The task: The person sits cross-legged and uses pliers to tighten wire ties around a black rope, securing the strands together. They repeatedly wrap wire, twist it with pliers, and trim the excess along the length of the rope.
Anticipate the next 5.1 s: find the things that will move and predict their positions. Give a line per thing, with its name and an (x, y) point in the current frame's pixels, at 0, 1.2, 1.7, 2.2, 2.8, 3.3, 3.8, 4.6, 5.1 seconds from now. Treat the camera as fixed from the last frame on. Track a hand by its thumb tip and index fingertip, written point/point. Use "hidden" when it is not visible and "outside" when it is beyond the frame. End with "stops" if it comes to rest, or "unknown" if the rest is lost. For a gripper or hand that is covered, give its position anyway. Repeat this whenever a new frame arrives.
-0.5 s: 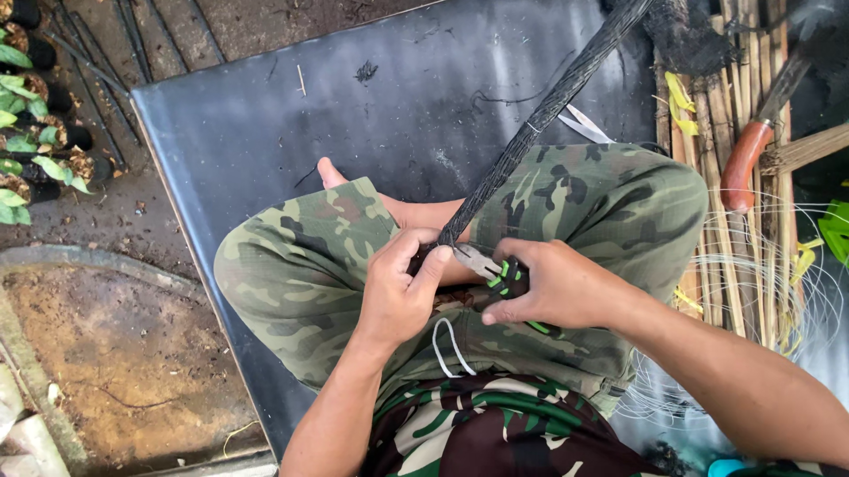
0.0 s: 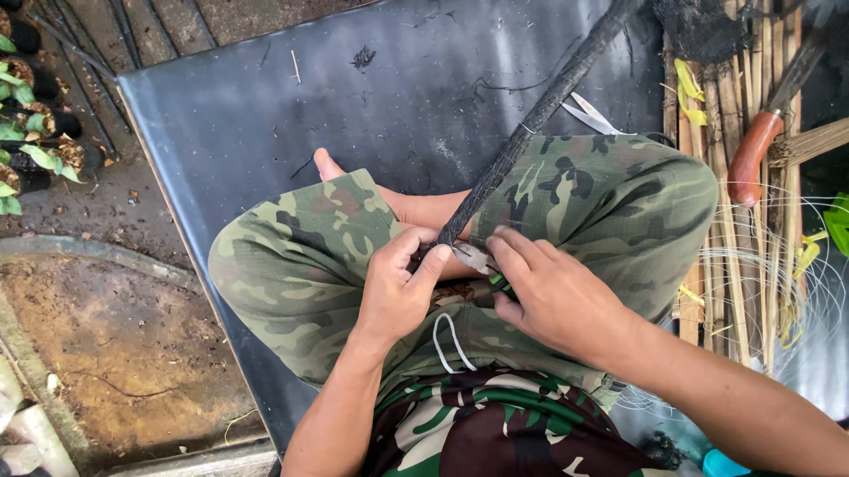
black fibre rope: (529, 126) (542, 139) (524, 129) (555, 147) (538, 135) (533, 128) (536, 127) (544, 140) (554, 145)
right hand: (501, 301)/(497, 239) (493, 315)/(492, 282) (500, 296)/(479, 269) (495, 331)/(491, 295) (508, 300)/(503, 269) (486, 306)/(495, 282) (499, 298)/(483, 255) (503, 297)/(509, 241) (502, 299)/(505, 277)

